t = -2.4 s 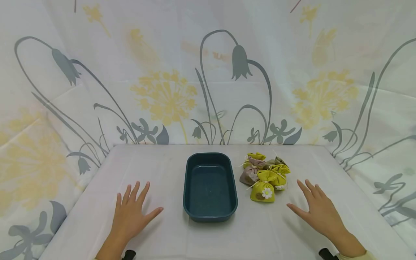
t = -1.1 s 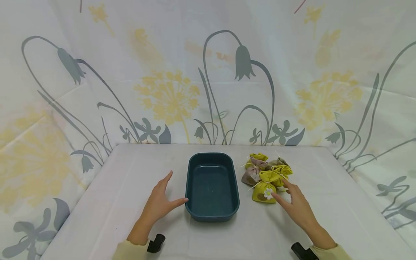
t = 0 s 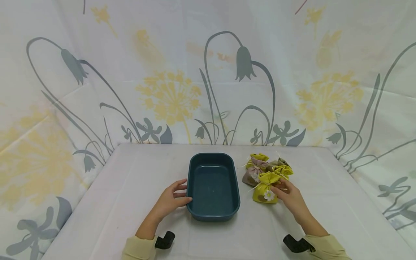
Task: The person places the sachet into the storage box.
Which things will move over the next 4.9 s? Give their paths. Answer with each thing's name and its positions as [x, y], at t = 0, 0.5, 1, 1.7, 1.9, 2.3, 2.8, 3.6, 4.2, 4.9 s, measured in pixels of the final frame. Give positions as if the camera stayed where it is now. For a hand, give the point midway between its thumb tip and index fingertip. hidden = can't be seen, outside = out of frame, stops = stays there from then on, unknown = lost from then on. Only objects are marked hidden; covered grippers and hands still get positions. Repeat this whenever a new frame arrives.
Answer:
yellow sachet with white flower: [266, 190] [266, 192] [263, 193] [258, 181] [257, 178] [253, 173] [243, 169] [230, 163] [217, 161] [206, 165]
right hand: [275, 181] [274, 181] [274, 180] [270, 168] [269, 166] [263, 161] [254, 157] [239, 151] [225, 150] [213, 154]

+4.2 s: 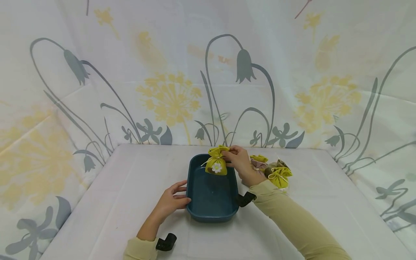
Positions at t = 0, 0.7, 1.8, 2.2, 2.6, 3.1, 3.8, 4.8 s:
yellow sachet with white flower: [217, 162] [206, 166] stops
right hand: [225, 151] [213, 155] [218, 155] [221, 158] [223, 165] [229, 172] [249, 182] [287, 179]

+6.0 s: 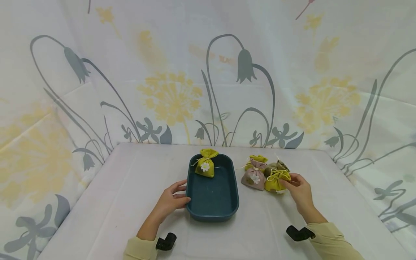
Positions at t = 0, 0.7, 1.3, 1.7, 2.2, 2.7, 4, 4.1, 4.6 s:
yellow sachet with white flower: [276, 182] [277, 186] [271, 188] [262, 185] [250, 179] [237, 176] [204, 175] stops
right hand: [284, 176] [287, 177] [283, 177] [274, 173] [261, 167] [249, 163] [209, 163] [207, 163] [211, 164]

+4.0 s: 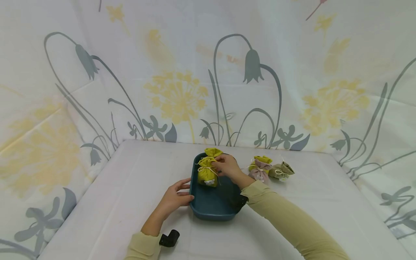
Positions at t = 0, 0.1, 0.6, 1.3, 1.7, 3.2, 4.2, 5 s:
right hand: [214, 162] [212, 162] [216, 163] [237, 174] [246, 183] [291, 187] [290, 171] [289, 166]

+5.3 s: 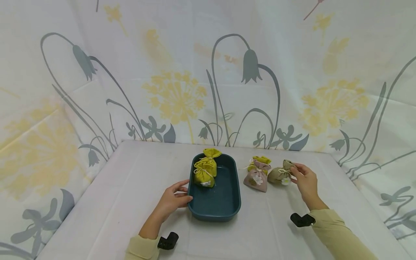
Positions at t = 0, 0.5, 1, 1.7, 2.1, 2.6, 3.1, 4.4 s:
olive-gray sachet with white flower: [280, 175] [281, 182] [280, 188] [273, 190] [264, 186] [249, 182] [233, 181] [204, 191]
right hand: [292, 165] [293, 171] [295, 178] [287, 177] [277, 172] [261, 167] [242, 166] [208, 176]

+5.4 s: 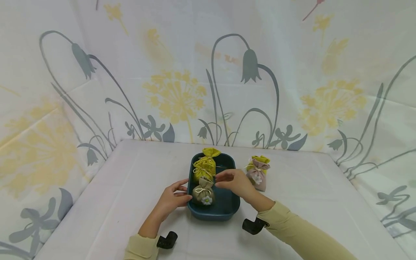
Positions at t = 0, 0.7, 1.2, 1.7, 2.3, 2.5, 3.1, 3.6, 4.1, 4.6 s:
pink sachet with white flower: [257, 177] [257, 177] [257, 177] [257, 177] [257, 177] [255, 174] [252, 174] [247, 169] [246, 160] [236, 158]
right hand: [218, 180] [240, 180] [253, 180] [264, 178] [267, 170] [264, 169] [263, 167] [263, 160] [261, 153] [253, 149]

